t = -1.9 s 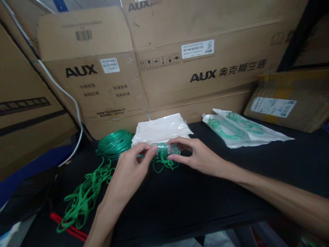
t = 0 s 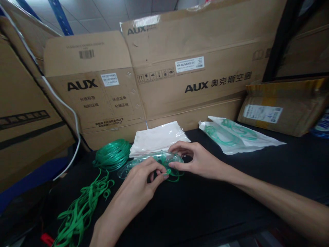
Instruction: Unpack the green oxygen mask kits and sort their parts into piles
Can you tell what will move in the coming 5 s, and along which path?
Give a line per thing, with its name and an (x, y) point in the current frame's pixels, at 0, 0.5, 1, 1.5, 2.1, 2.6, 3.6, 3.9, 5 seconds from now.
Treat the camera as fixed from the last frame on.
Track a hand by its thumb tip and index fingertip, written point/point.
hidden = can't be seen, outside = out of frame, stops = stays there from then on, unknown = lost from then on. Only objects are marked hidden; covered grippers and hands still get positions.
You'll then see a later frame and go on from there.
clear green oxygen mask: (174, 162) (177, 153) (173, 167) (180, 155) (178, 165) (178, 164) (179, 171) (179, 173) (182, 166)
green elastic strap: (172, 174) (171, 171) (172, 184) (170, 189) (172, 191) (172, 192) (174, 190) (173, 189) (96, 183)
metal nose clip: hidden (174, 145) (169, 163) (175, 151) (172, 162) (171, 158) (171, 166) (169, 168) (173, 167)
left hand: (167, 173)/(167, 177) (159, 172)/(161, 177) (164, 168)/(163, 174) (165, 179)/(161, 187) (168, 175)/(167, 180) (170, 175)/(168, 181) (179, 202)/(176, 189) (173, 206)/(174, 180) (94, 182)/(94, 184)
right hand: (170, 166)/(168, 156) (173, 155)/(169, 148) (170, 174)/(165, 163) (177, 159)/(172, 156) (175, 171)/(168, 165) (173, 165)/(169, 165) (170, 166)/(172, 172) (171, 169)/(173, 177) (173, 155)/(174, 169)

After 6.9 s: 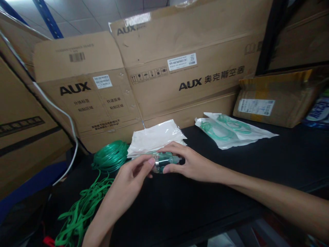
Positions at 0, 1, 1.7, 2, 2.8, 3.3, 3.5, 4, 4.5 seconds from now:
clear green oxygen mask: (166, 162) (168, 160) (169, 164) (170, 166) (167, 169) (170, 172) (170, 171) (173, 172) (165, 160)
metal nose clip: (157, 162) (163, 155) (162, 157) (164, 159) (160, 158) (164, 162) (163, 161) (164, 169) (157, 160)
left hand: (156, 161)/(161, 159) (158, 160)/(155, 160) (163, 164)/(164, 167) (163, 165)/(165, 168) (163, 163)/(165, 169) (165, 165)/(166, 171) (162, 164)/(163, 160) (166, 172)/(165, 160) (159, 166)/(159, 155)
right hand: (162, 174)/(155, 156) (165, 159)/(156, 152) (164, 158)/(154, 155) (166, 160)/(155, 157) (163, 164)/(159, 169) (165, 162)/(160, 170) (163, 160)/(159, 169) (164, 159)/(168, 173) (166, 168)/(162, 160)

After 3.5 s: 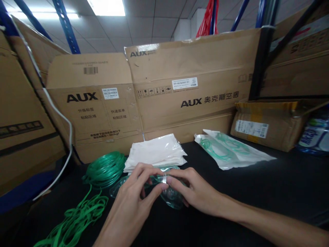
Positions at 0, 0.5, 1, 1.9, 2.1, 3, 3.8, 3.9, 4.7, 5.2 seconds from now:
clear green oxygen mask: (172, 192) (175, 194) (167, 179) (172, 182) (174, 185) (171, 198) (170, 193) (174, 182) (179, 166) (174, 172)
metal nose clip: (164, 180) (165, 189) (158, 179) (161, 183) (162, 186) hidden (111, 232) (112, 229) hidden hidden
left hand: (163, 183)/(164, 179) (167, 194)/(167, 179) (160, 185)/(161, 173) (163, 190)/(164, 178) (163, 191)/(163, 180) (124, 237)/(130, 210) (114, 230)/(111, 230) (109, 231)/(112, 229) (167, 174)/(169, 167) (167, 173)/(169, 167)
right hand: (165, 179)/(160, 189) (166, 178)/(169, 194) (168, 189)/(163, 179) (172, 189)/(167, 184) (175, 194)/(170, 188) (172, 205)/(169, 197) (172, 200)/(170, 194) (173, 188)/(168, 179) (184, 171)/(180, 162) (183, 177)/(174, 165)

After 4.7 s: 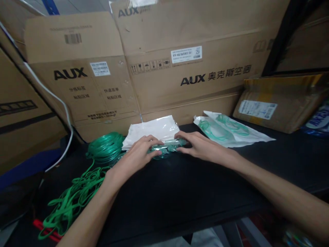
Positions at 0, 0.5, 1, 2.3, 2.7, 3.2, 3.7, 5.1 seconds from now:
clear green oxygen mask: (174, 145) (169, 151) (166, 152) hidden hidden hidden hidden hidden
white and clear kit pouch: (238, 127) (238, 127) (238, 127) (220, 100) (143, 125) (144, 124) (145, 125) (161, 124)
coiled green oxygen tubing: (235, 126) (235, 126) (235, 126) hidden (156, 121) (155, 120) (157, 122) (170, 123)
clear green oxygen mask: (222, 119) (222, 119) (222, 119) hidden (146, 120) (138, 119) (139, 119) (154, 119)
green elastic strap: hidden hidden hidden hidden hidden (137, 117) (139, 118) (158, 118)
left hand: (161, 152)/(164, 146) (161, 152)/(164, 147) (161, 151)/(163, 146) (165, 147)/(170, 146) (150, 130)/(159, 124) (144, 133)/(142, 133) (145, 134)/(143, 134) (151, 134)/(152, 138)
right hand: (177, 150)/(175, 141) (176, 155)/(169, 145) (175, 156)/(170, 147) (225, 79)/(231, 81) (165, 132)/(160, 133) (181, 114)/(182, 119) (176, 123)/(178, 119) (178, 122)/(175, 123)

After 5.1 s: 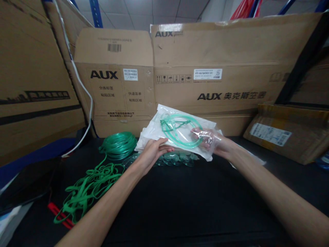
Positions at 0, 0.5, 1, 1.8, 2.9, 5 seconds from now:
white and clear kit pouch: (179, 131) (175, 130) (163, 128) (169, 134) hidden (169, 138)
coiled green oxygen tubing: (183, 132) (188, 131) (229, 115) (240, 131) (232, 137) (199, 202)
clear green oxygen mask: (168, 125) (171, 129) (215, 122) (242, 112) (222, 128) (156, 215)
green elastic strap: (178, 125) (181, 126) (230, 117) hidden hidden (181, 196)
left hand: (170, 139)/(170, 143) (159, 134)/(160, 136) (152, 131)/(156, 134) (163, 131)/(164, 127) unknown
right hand: (196, 133)/(193, 133) (202, 126)/(204, 130) (243, 104)/(244, 110) (236, 104)/(235, 112) (222, 121)/(218, 137) (199, 222)/(194, 218)

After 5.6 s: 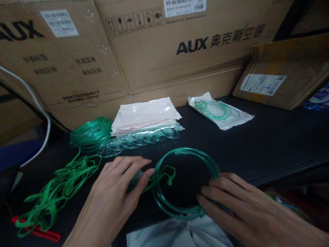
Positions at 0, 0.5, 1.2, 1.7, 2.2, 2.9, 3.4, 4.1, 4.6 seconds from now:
coiled green oxygen tubing: (186, 183) (130, 150) (73, 116) (81, 133) (84, 128) stops
clear green oxygen mask: (136, 180) (142, 176) (133, 180) (135, 177) (126, 182) (134, 148) (137, 140) (132, 140) (139, 129)
green elastic strap: (163, 176) (167, 191) (153, 194) (156, 194) (150, 196) (158, 169) (154, 166) (122, 174) (138, 154)
left hand: (152, 174)/(151, 163) (152, 172)/(155, 166) (144, 174)/(147, 164) (143, 173)/(147, 166) (113, 164)/(123, 159) (122, 143)/(127, 139) (126, 142)/(133, 134) (121, 133)/(123, 129) (140, 144)/(140, 144)

